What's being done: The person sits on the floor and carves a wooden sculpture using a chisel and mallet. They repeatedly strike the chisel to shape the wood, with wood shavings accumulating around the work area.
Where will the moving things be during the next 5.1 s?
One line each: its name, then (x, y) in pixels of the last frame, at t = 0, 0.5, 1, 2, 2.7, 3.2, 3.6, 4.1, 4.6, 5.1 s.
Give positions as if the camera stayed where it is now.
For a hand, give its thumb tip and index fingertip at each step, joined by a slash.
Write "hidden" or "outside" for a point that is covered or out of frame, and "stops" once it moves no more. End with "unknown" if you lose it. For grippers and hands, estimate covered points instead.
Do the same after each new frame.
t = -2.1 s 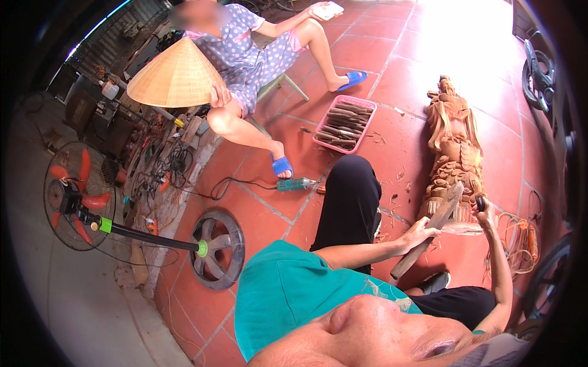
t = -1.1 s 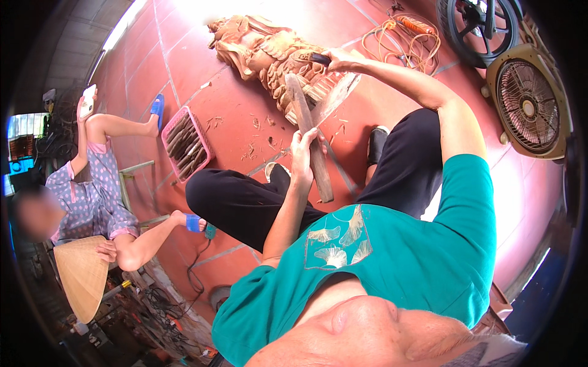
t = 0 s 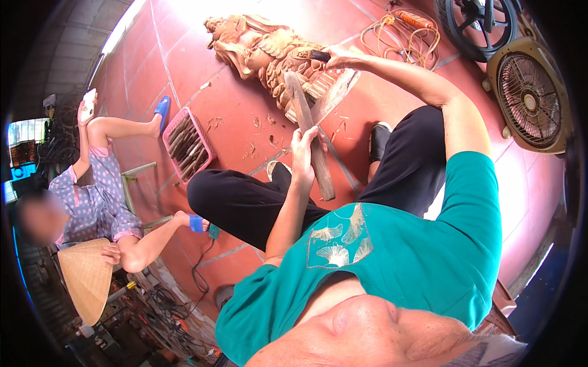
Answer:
long wooden mallet: (311, 136) (310, 135) (310, 134) (311, 134) (301, 116) (298, 119) (296, 117) (297, 112) (297, 121) (301, 115)
dark-handled carving chisel: (318, 56) (315, 60) (315, 56) (312, 48) (312, 66) (314, 58) (317, 64) (318, 69) (328, 47) (321, 62)
left hand: (314, 127)/(312, 130) (315, 126)/(312, 130) (316, 126)/(313, 129) (319, 127)/(313, 128) (315, 117)/(290, 99) (312, 123)/(290, 103) (312, 123)/(288, 103) (314, 121)/(286, 102) (315, 123)/(297, 107) (318, 125)/(296, 104)
right hand: (325, 70)/(321, 66) (325, 71)/(321, 66) (325, 64)/(321, 57) (305, 59)/(304, 50) (312, 80)/(309, 72) (314, 68)/(311, 62) (319, 71)/(304, 62) (320, 77)/(306, 70) (327, 60)/(320, 54) (325, 68)/(317, 64)

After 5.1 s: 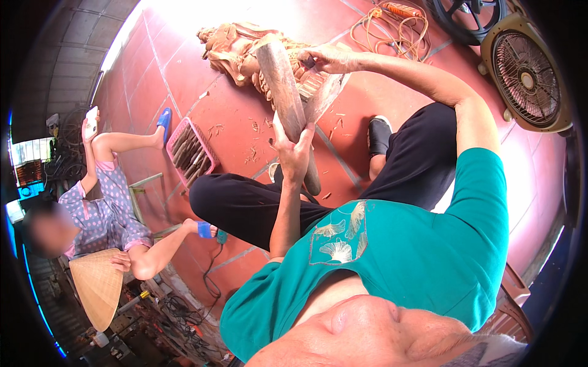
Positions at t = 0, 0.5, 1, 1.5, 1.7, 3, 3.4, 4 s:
long wooden mallet: (292, 117) (286, 111) (292, 106) (287, 120) (292, 119) (290, 110) (293, 118) (255, 77)
dark-handled carving chisel: (309, 62) (309, 67) (307, 69) (317, 48) (321, 51) (312, 72) (314, 55) (321, 38)
left hand: (309, 124)/(286, 106) (306, 122)/(274, 105) (307, 114)/(273, 101) (300, 119)/(287, 108) (306, 120)/(290, 106) (308, 119)/(277, 102) (309, 123)/(292, 108) (274, 85)/(256, 60)
right hand: (313, 68)/(305, 65) (313, 72)/(299, 67) (312, 76)/(292, 73) (316, 58)/(308, 54) (318, 60)/(311, 56) (316, 80)/(306, 74) (311, 68)/(311, 60) (314, 41)/(315, 37)

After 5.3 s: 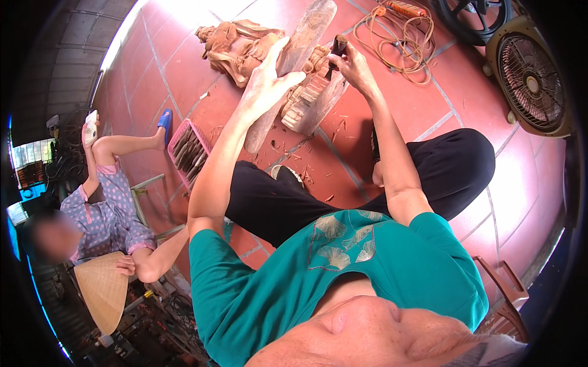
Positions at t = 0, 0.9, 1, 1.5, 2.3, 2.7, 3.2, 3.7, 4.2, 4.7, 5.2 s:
long wooden mallet: (285, 73) (304, 73) (304, 72) (293, 71) (282, 61) (273, 61) (273, 70) (272, 70) (283, 70) (281, 61) (267, 69)
dark-handled carving chisel: (335, 54) (332, 64) (332, 64) (332, 52) (330, 51) (328, 50) (332, 49) (328, 49) (323, 54) (328, 47) (330, 46)
left hand: (303, 74)/(285, 38) (324, 74)/(310, 33) (324, 73)/(309, 32) (311, 71)/(297, 36) (308, 65)/(292, 22) (301, 60)/(285, 19) (294, 69)/(280, 30) (295, 67)/(280, 28) (305, 70)/(292, 35) (304, 65)/(289, 25) (287, 68)/(271, 31)
right hand: (327, 55)/(332, 50) (321, 60)/(329, 53) (322, 60)/(329, 53) (322, 49)/(328, 47) (322, 50)/(330, 45) (319, 51)/(327, 44) (327, 46)/(331, 46) (323, 47)/(328, 43) (314, 50)/(321, 44) (321, 44)/(325, 42) (324, 42)/(326, 43)

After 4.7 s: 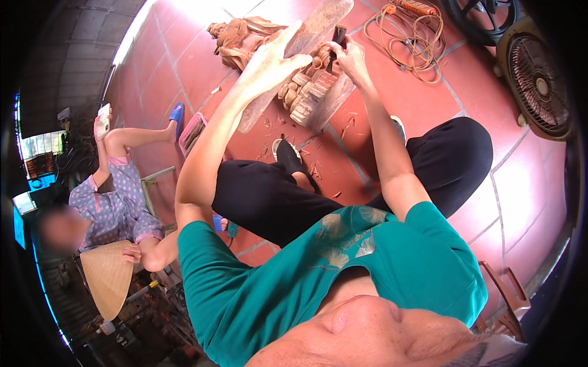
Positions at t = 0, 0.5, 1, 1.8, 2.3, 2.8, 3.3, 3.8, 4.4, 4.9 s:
long wooden mallet: (288, 59) (274, 66) (274, 65) (288, 74) (282, 79) (277, 83) (257, 81) (267, 85) (300, 107) (292, 117)
dark-handled carving chisel: (336, 45) (338, 44) (334, 44) (321, 58) (316, 62) (318, 60) (332, 50) (313, 59) (312, 58) (317, 57)
left hand: (310, 62)/(295, 24) (293, 65)/(278, 29) (295, 62)/(280, 24) (300, 72)/(285, 34) (296, 81)/(283, 44) (291, 81)/(278, 48) (274, 79)/(258, 49) (288, 83)/(259, 47) (309, 96)/(282, 76) (298, 113)/(268, 99)
right hand: (328, 42)/(334, 40) (332, 41)/(334, 41) (328, 45)/(331, 39) (312, 65)/(316, 49) (309, 69)/(313, 50) (313, 69)/(317, 58) (323, 59)/(323, 49) (309, 70)/(307, 55) (310, 69)/(307, 55) (319, 69)/(314, 65)

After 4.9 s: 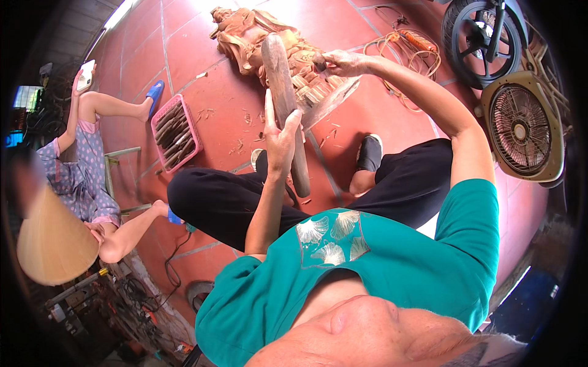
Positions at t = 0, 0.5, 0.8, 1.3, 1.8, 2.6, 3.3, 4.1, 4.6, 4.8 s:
long wooden mallet: (288, 115) (281, 113) (280, 114) (279, 113) (300, 116) (306, 114) (308, 112) stops
dark-handled carving chisel: (321, 63) (300, 79) (314, 56) (319, 67) (319, 74) (336, 73) (337, 68) stops
left hand: (297, 111)/(267, 91) (291, 110)/(261, 92) (291, 112)/(258, 92) (290, 113)/(259, 92) (311, 121)/(283, 89) (317, 120)/(287, 89) (320, 118)/(291, 85) (322, 117)/(295, 96) (324, 117)/(297, 101) (323, 117)/(298, 101)
right hand: (319, 75)/(315, 70) (307, 90)/(305, 80) (313, 67)/(311, 61) (318, 79)/(317, 67) (317, 84)/(309, 72) (333, 77)/(327, 67) stops

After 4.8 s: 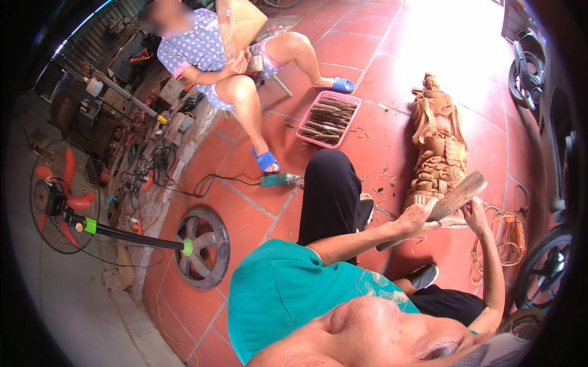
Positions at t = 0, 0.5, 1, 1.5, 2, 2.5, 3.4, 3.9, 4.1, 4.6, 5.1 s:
long wooden mallet: (435, 212) (435, 212) (436, 212) (436, 212) (432, 210) (422, 202) (428, 195) (428, 193) (427, 207) (422, 200) (422, 200)
dark-handled carving chisel: (468, 207) (468, 207) (468, 207) (467, 207) (460, 199) (444, 186) (457, 192) (452, 193) (451, 194) (465, 184) (474, 186)
left hand: (436, 225)/(433, 200) (436, 225)/(433, 198) (436, 224)/(433, 199) (435, 223)/(433, 198) (433, 220)/(433, 206) (429, 210)/(426, 205) (432, 207)/(429, 199) (433, 210)/(430, 200) (431, 218)/(429, 212) (430, 204)/(426, 201) (430, 206)/(426, 203)
right hand: (461, 204)/(462, 198) (461, 204)/(462, 198) (461, 203)/(461, 197) (461, 206)/(463, 204) (450, 200)/(450, 190) (438, 194)/(440, 185) (449, 198)/(450, 190) (446, 200)/(448, 190) (445, 201)/(449, 193) (460, 191)/(457, 185) (468, 186)/(468, 183)

